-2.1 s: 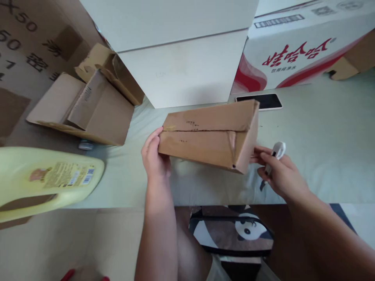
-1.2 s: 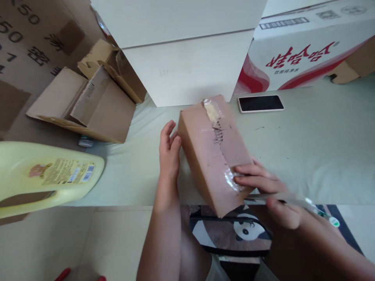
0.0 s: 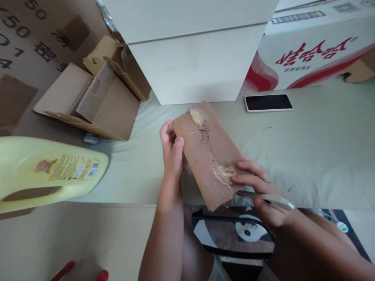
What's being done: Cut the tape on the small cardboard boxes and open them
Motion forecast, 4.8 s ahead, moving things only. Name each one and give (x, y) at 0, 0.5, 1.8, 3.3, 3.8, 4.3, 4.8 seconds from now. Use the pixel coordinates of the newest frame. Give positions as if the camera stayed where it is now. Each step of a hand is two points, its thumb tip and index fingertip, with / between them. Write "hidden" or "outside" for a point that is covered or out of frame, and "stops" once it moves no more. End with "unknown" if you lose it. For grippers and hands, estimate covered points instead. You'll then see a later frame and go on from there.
right hand: (253, 205)/(230, 181) (250, 205)/(231, 182) (243, 201)/(232, 184) (244, 195)/(234, 187) stops

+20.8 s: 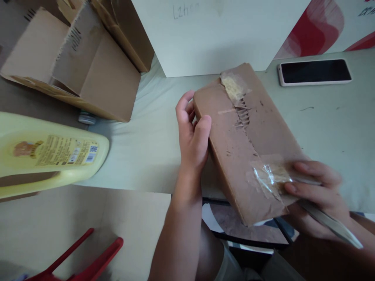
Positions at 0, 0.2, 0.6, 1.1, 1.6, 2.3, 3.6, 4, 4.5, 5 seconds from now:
white utility knife: hidden (331, 225) (327, 220) (326, 220) (326, 220) (326, 219) (328, 221) stops

